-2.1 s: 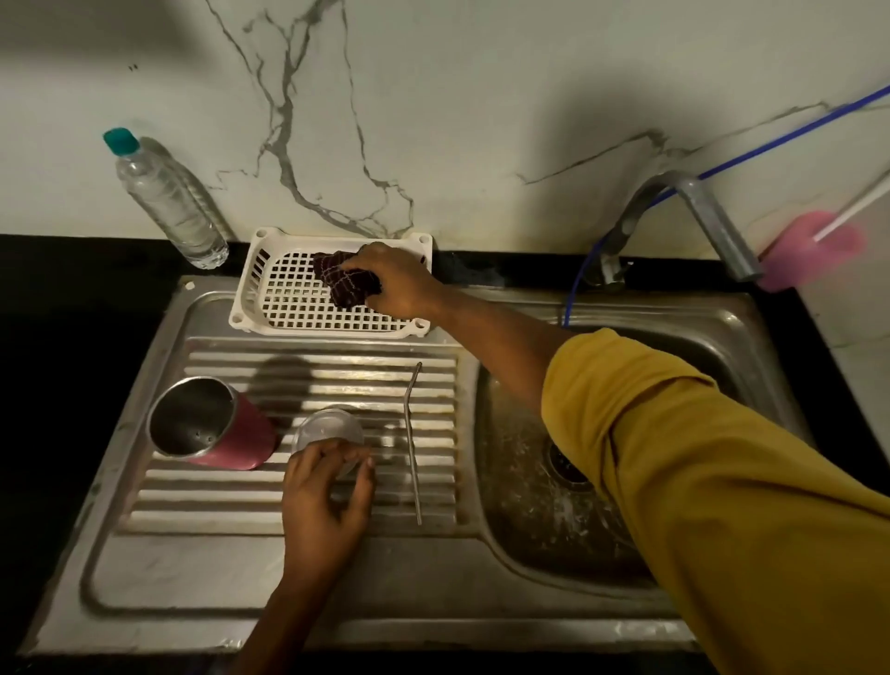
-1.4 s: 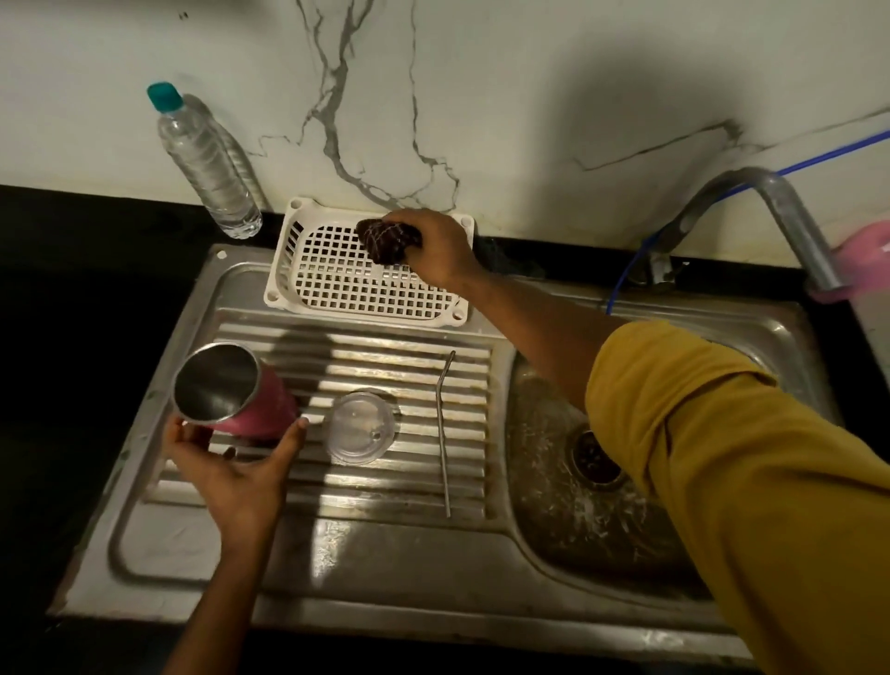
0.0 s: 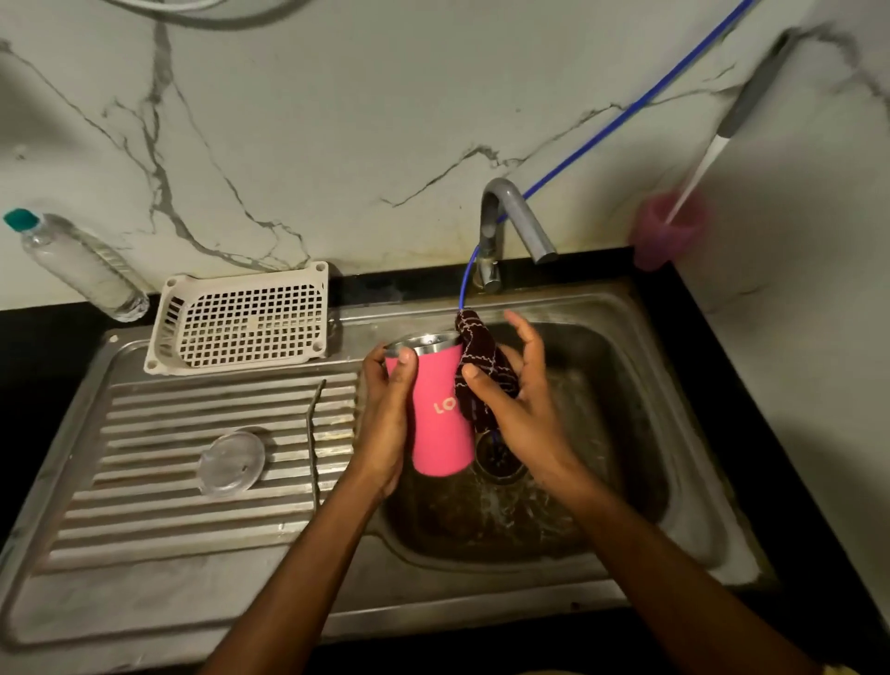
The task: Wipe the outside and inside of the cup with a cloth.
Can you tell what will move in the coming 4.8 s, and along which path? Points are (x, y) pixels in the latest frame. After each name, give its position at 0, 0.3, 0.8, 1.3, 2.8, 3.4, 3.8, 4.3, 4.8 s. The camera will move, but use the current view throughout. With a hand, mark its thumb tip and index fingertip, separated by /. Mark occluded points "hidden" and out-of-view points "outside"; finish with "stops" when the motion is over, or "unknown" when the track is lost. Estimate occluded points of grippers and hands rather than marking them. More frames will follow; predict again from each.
pink steel tumbler: (437, 405) (456, 392) (449, 401) (439, 384) (438, 402) (435, 397) (431, 383) (410, 386) (424, 373)
dark checked cloth: (483, 365) (490, 366) (471, 357) (462, 438) (484, 375) (466, 354) (472, 419) (452, 390) (464, 409)
left hand: (414, 340)/(408, 345) (432, 324)/(444, 338) (416, 332)/(431, 332) (397, 333)/(407, 333) (393, 340)/(427, 344) (400, 328)/(419, 347) (390, 324)/(419, 342) (367, 324)/(427, 338) (376, 327)/(444, 348)
right hand: (466, 369)/(493, 323) (487, 385)/(488, 329) (479, 358)/(458, 311) (490, 472)/(445, 447) (476, 380)/(481, 333) (466, 360)/(456, 306) (485, 436)/(460, 390) (446, 397)/(434, 342) (462, 415)/(456, 363)

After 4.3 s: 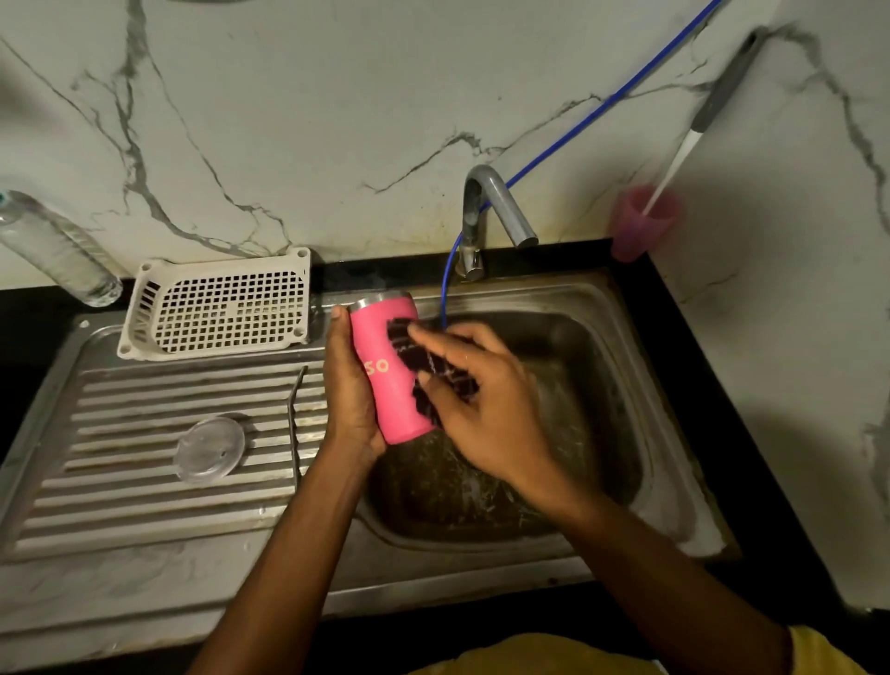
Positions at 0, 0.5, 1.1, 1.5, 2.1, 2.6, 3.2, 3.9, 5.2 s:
pink steel tumbler: (392, 367) (405, 354) (407, 355) (384, 352) (406, 367) (402, 366) (412, 372) (410, 384) (401, 387)
dark checked cloth: (432, 366) (444, 383) (430, 279) (437, 435) (457, 303) (459, 428) (461, 322) (468, 387) (449, 358)
left hand: (349, 304)/(409, 319) (358, 307)/(426, 330) (371, 311)/(396, 317) (382, 319)/(356, 318) (387, 329)/(406, 332) (379, 325)/(380, 332) (399, 335)/(394, 325) (415, 356)/(368, 302) (390, 358)/(358, 308)
right hand: (427, 375)/(416, 321) (442, 393)/(437, 340) (431, 283)/(421, 236) (436, 453)/(418, 403) (449, 298)/(445, 258) (442, 439)/(445, 390) (450, 324)/(454, 278) (451, 382)/(457, 335) (424, 355)/(443, 305)

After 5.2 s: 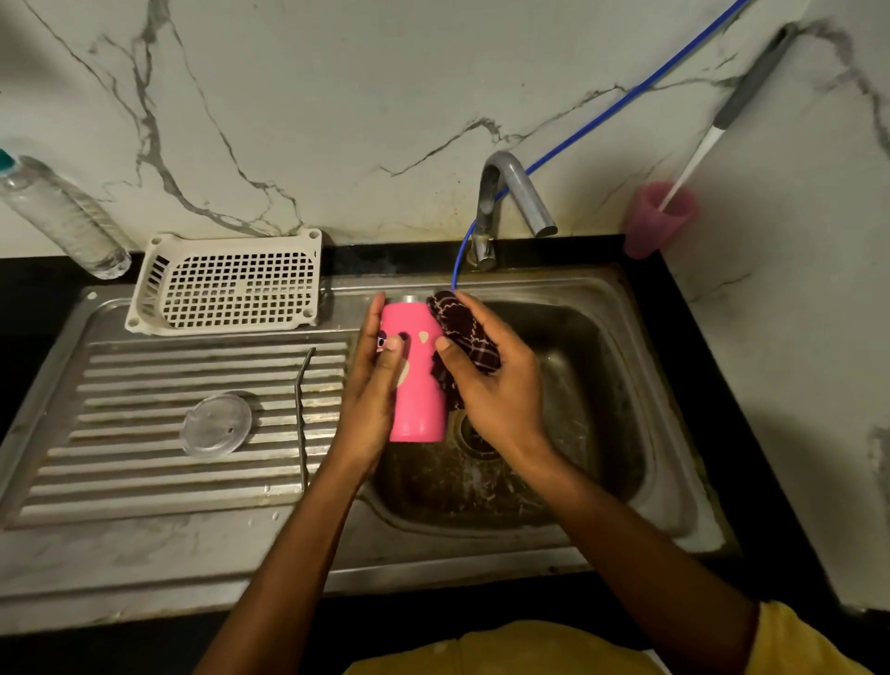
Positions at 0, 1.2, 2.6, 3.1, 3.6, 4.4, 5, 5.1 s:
pink steel tumbler: (416, 369) (416, 377) (416, 374) (421, 351) (407, 336) (435, 357) (429, 363) (422, 356)
dark checked cloth: (464, 342) (463, 337) (452, 358) (467, 354) (459, 403) (490, 362) (465, 388) (478, 338)
left hand: (408, 339)/(375, 289) (428, 360)/(376, 299) (397, 326)/(389, 304) (403, 317)/(384, 285) (406, 311)/(393, 283) (401, 317)/(408, 301) (421, 320)/(415, 319) (417, 311)/(413, 312)
right hand: (441, 338)/(461, 289) (452, 330)/(458, 285) (447, 357)/(447, 301) (469, 359)/(463, 305) (447, 403)/(452, 341) (474, 358)/(492, 309) (455, 392)/(462, 342) (463, 339)/(477, 292)

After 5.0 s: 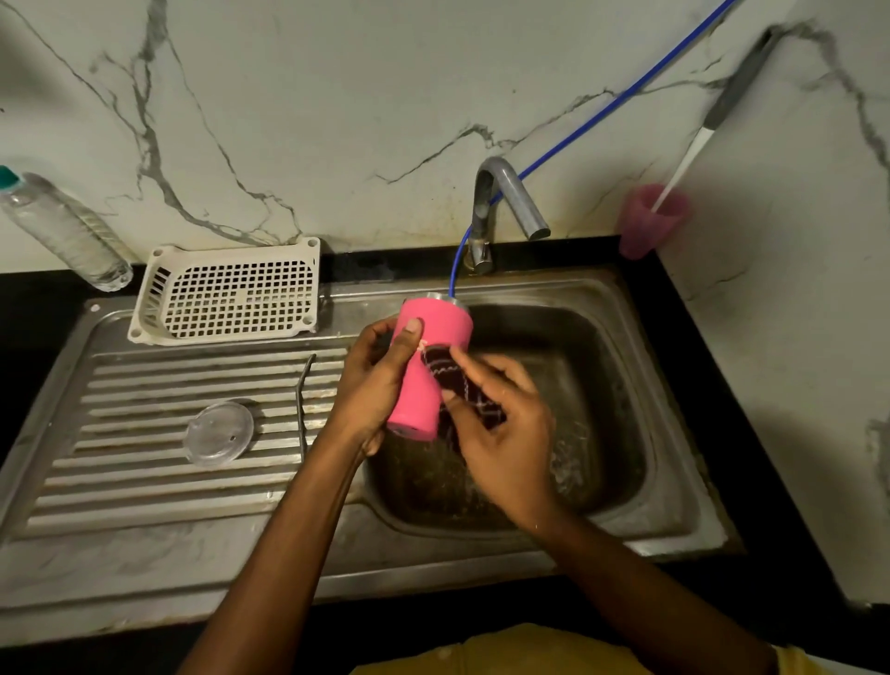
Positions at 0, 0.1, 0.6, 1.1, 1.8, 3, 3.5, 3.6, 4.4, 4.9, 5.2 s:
pink steel tumbler: (427, 366) (419, 359) (417, 366) (449, 388) (440, 379) (451, 390) (445, 370) (442, 379) (425, 340) (423, 348) (410, 349)
dark checked cloth: (462, 390) (474, 341) (467, 334) (500, 412) (512, 364) (475, 362) (459, 383) (472, 354) (463, 388) (470, 420) (448, 355)
left hand: (418, 324)/(412, 324) (413, 316)/(410, 316) (411, 328)/(370, 310) (433, 350)/(434, 319) (465, 422)/(433, 340) (481, 427)/(459, 347) (473, 402)/(457, 342) (481, 409)/(453, 328) (452, 365)/(428, 314) (454, 364)/(416, 314) (437, 355)/(403, 308)
right hand: (452, 395)/(458, 345) (459, 341)/(472, 295) (455, 328)/(465, 287) (479, 371)/(471, 371) (500, 345)/(502, 307) (470, 379)/(458, 344) (460, 410)/(441, 376) (465, 370)/(454, 331) (458, 419)/(442, 392) (466, 430)/(454, 402) (447, 380)/(429, 344)

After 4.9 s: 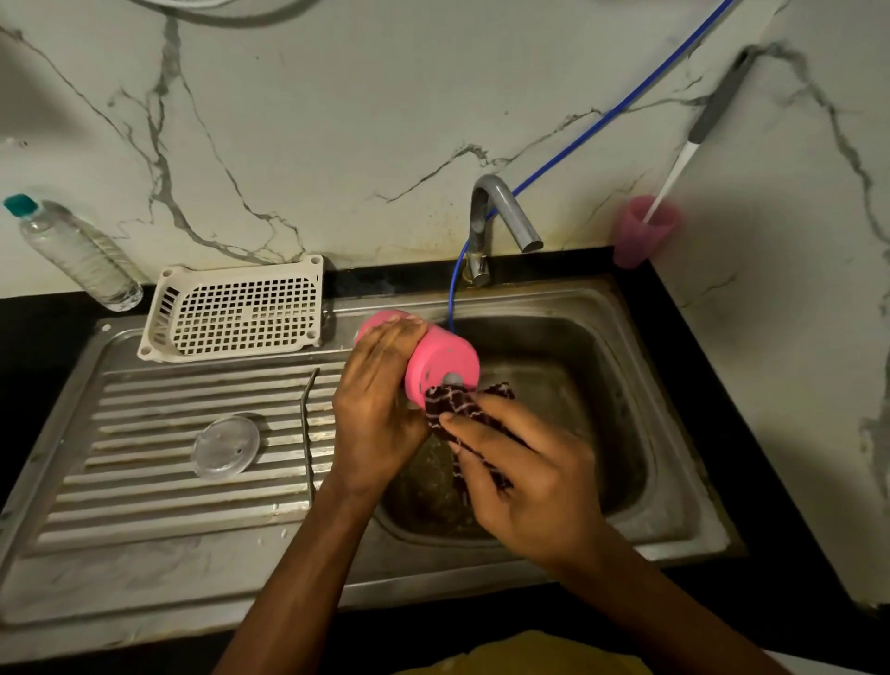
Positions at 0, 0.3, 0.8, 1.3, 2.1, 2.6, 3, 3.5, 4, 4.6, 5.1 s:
pink steel tumbler: (423, 356) (410, 357) (408, 363) (405, 346) (414, 365) (406, 358) (411, 352) (399, 379) (439, 400) (444, 416) (413, 412)
dark checked cloth: (469, 425) (446, 361) (470, 356) (485, 403) (474, 351) (483, 428) (449, 395) (516, 415) (523, 444) (468, 419) (462, 415)
left hand: (452, 371)/(416, 324) (435, 362)/(402, 319) (443, 380)/(404, 324) (429, 368)/(374, 306) (446, 382)/(408, 326) (438, 376)/(393, 320) (438, 372)/(410, 318) (403, 363)/(329, 340) (433, 384)/(389, 358) (481, 448)/(437, 367) (453, 445)/(423, 363)
right hand: (465, 435)/(453, 407) (445, 385)/(427, 351) (485, 378)/(461, 353) (474, 396)/(466, 375) (492, 374)/(460, 349) (471, 428)/(461, 402) (454, 422)/(423, 392) (501, 414)/(489, 378) (469, 428)/(473, 404) (443, 443)/(442, 417) (455, 439)/(458, 403)

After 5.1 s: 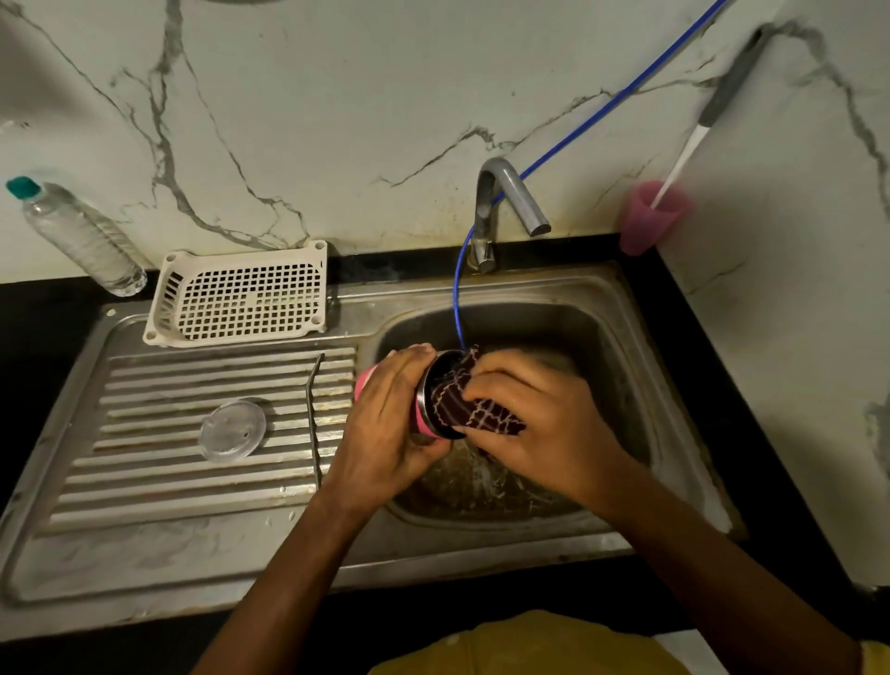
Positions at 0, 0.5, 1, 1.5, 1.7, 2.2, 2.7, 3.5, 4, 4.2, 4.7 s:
pink steel tumbler: (420, 394) (407, 381) (426, 380) (427, 369) (434, 367) (447, 387) (443, 392) (439, 385) (434, 372) (424, 369) (441, 357)
dark checked cloth: (470, 397) (469, 424) (467, 423) (464, 393) (459, 397) (488, 408) (483, 420) (467, 398) (473, 380) (464, 409) (470, 395)
left hand: (460, 427)/(431, 346) (452, 416)/(434, 349) (453, 413)/(449, 337) (457, 399)/(449, 319) (454, 408)/(441, 310) (465, 441)/(458, 325) (472, 433)/(463, 340) (462, 411)/(448, 336) (457, 400)/(415, 331) (448, 392)/(418, 326) (442, 402)/(443, 326)
right hand: (463, 421)/(466, 385) (444, 393)/(432, 384) (491, 448)/(441, 398) (494, 427)/(451, 383) (486, 412)/(440, 379) (497, 420)/(465, 399) (479, 437)/(459, 418) (500, 413)/(460, 399) (438, 404)/(434, 359) (448, 424)/(427, 373) (457, 407)/(446, 370)

